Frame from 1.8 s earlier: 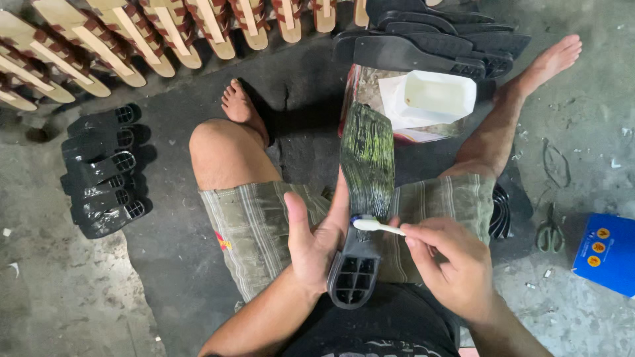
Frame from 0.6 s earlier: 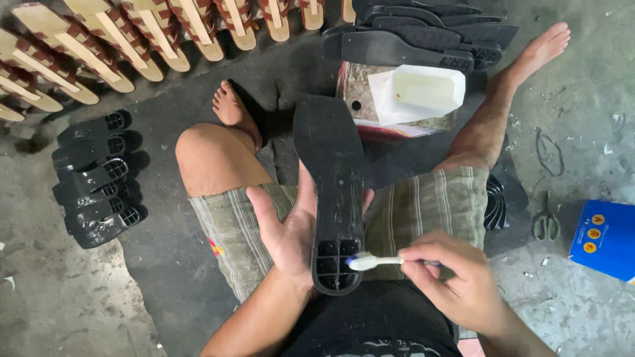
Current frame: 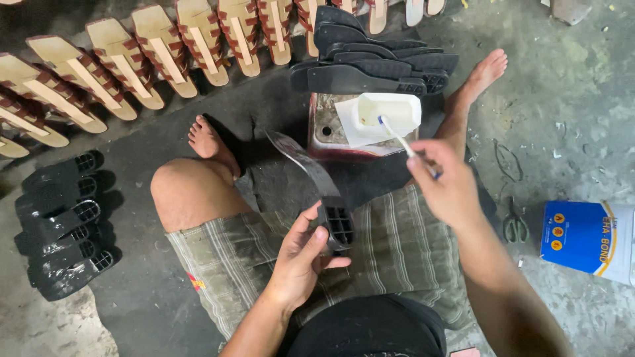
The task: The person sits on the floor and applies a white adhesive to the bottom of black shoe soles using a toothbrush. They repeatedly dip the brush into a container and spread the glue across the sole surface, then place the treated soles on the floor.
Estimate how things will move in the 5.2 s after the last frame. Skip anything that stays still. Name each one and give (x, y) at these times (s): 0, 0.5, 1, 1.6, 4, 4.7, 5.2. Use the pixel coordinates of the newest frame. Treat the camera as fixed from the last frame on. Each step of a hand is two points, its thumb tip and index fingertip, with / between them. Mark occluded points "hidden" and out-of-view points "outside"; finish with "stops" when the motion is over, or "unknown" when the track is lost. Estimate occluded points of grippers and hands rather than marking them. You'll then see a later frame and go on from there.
white and blue toothbrush: (407, 147) (420, 144) (385, 211) (386, 225) (420, 131) (420, 78) (386, 73)
black shoe sole: (319, 183) (297, 186) (305, 178) (240, 243) (114, 314) stops
black shoe sole: (365, 80) (365, 80) (365, 80) (365, 80) hidden (398, 90) (412, 95)
left hand: (322, 232)/(325, 205) (299, 237)/(308, 204) (309, 245)/(318, 207) (325, 271)/(316, 216) (180, 256)/(196, 249) (279, 258)/(194, 249) (282, 260)/(199, 251)
right hand: (411, 163)/(414, 150) (435, 151)/(435, 146) (397, 224)/(396, 210) (398, 231)/(400, 222) (398, 141)/(408, 132) (418, 91)/(425, 84) (392, 91)/(395, 81)

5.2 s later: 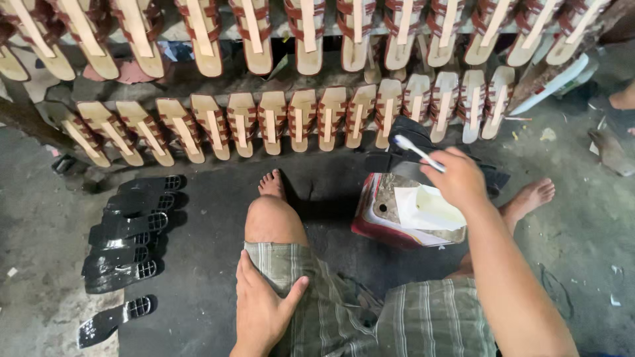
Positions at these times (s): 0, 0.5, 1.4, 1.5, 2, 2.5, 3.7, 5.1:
white and blue toothbrush: (423, 155) (577, 266) (469, 228) (463, 238) (392, 290) (402, 289) (416, 312) (397, 292)
black shoe sole: (442, 171) (469, 260) (348, 293) (349, 294) (373, 302) (365, 298) (363, 291) (383, 275)
left hand: (304, 279)/(239, 250) (419, 306)/(427, 226) (311, 248)/(364, 259) (307, 243)/(367, 253) (328, 241)/(392, 243) (310, 243)/(386, 257) (306, 237)/(384, 249) (314, 246)/(376, 233)
right hand: (425, 169)/(429, 162) (507, 264)/(518, 264) (484, 234)/(481, 229) (474, 250)/(471, 243) (408, 296)/(405, 285) (418, 298)/(416, 288) (433, 314)/(430, 304) (409, 303)/(406, 289)

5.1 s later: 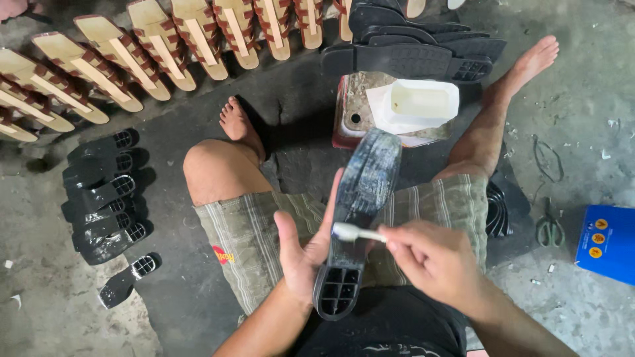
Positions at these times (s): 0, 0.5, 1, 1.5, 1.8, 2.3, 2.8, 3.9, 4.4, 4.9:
white and blue toothbrush: (375, 236) (375, 253) (385, 244) (437, 219) (441, 100) (448, 154) (407, 228) (394, 199) (422, 167) (416, 145)
black shoe sole: (355, 223) (358, 210) (349, 213) (350, 174) (341, 189) (326, 170) (310, 161) (310, 281) (161, 206) (194, 280)
left hand: (263, 215)/(342, 175) (258, 221)/(334, 164) (249, 213)/(334, 166) (360, 245)/(357, 178) (334, 216)/(345, 198) (319, 222)/(332, 193) (322, 238)/(328, 196) (332, 226)/(323, 212) (217, 216)/(190, 191) (174, 298)/(164, 292)
right hand: (389, 244)/(384, 231) (393, 260)/(390, 250) (406, 247)/(405, 236) (401, 242)/(401, 219) (453, 113)/(451, 104) (462, 164)/(457, 154) (417, 230)/(415, 220) (406, 219)/(404, 204) (426, 175)/(427, 167) unknown

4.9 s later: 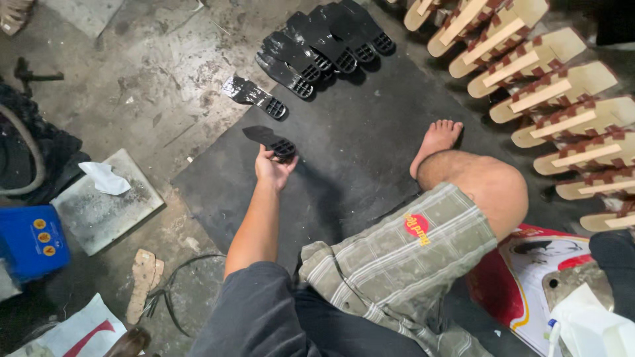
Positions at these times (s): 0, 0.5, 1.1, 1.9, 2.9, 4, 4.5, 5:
white and blue toothbrush: outside (580, 341) outside outside outside outside outside outside
black shoe sole: (270, 143) (230, 114) (230, 114) outside outside hidden hidden hidden
black shoe sole: hidden hidden hidden hidden hidden outside outside (504, 348)
left hand: (272, 148)/(269, 132) (349, 149)/(337, 139) (467, 255)/(453, 185) (582, 308)/(614, 354) (523, 279)/(565, 330) (525, 292)/(570, 355) (506, 278)/(539, 351) (521, 274)/(546, 328)

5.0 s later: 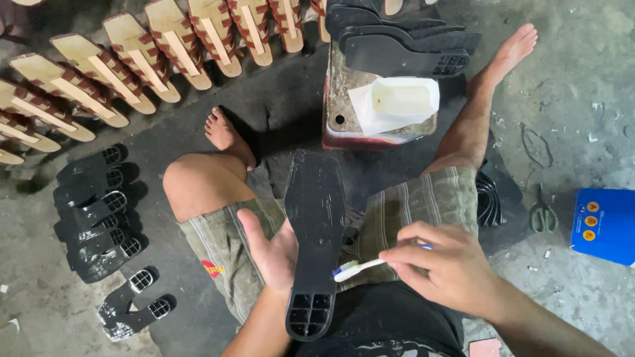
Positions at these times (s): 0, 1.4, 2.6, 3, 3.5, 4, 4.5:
white and blue toothbrush: (375, 263) (366, 193) (384, 275) (389, 201) (407, 106) (383, 233) (372, 242)
black shoe sole: (315, 243) (330, 245) (298, 208) (305, 189) (306, 190) (288, 178) (235, 204)
left hand: (246, 214)/(319, 192) (249, 227)/(343, 196) (223, 225)/(291, 164) (322, 239)/(317, 192) (306, 233)/(321, 213) (311, 242)/(317, 213) (311, 262)/(303, 209)
right hand: (394, 248)/(387, 239) (381, 207)/(376, 195) (371, 282)/(369, 252) (383, 220)/(386, 203) (425, 115)/(424, 110) (392, 231)/(387, 221) (391, 234)/(392, 225)

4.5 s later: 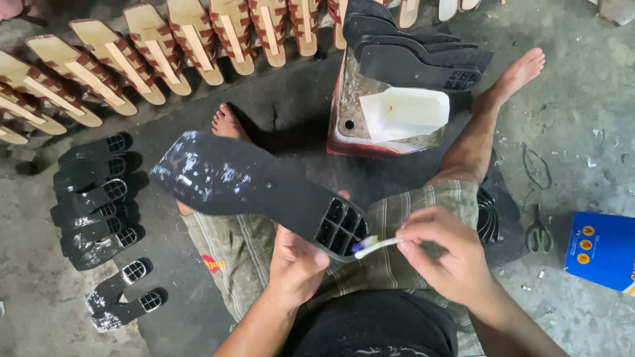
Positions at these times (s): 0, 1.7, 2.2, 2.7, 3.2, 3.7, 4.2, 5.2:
white and blue toothbrush: (387, 243) (421, 160) (413, 126) (403, 88) (393, 45) (617, 35) (502, 148) (416, 209)
black shoe sole: (419, 68) hidden hidden hidden (453, 74) (556, 56) (443, 230) (394, 253)
black shoe sole: (263, 193) (89, 230) (218, 311) (151, 339) stops
left hand: (326, 259)/(320, 205) (76, 273)/(85, 244) (185, 323)/(194, 313) (172, 300)/(176, 303) (314, 205)/(295, 185) (316, 203)/(302, 186) (395, 220)/(441, 185) (315, 202)/(373, 173)
right hand: (406, 237)/(408, 228) (430, 176)/(432, 171) unknown

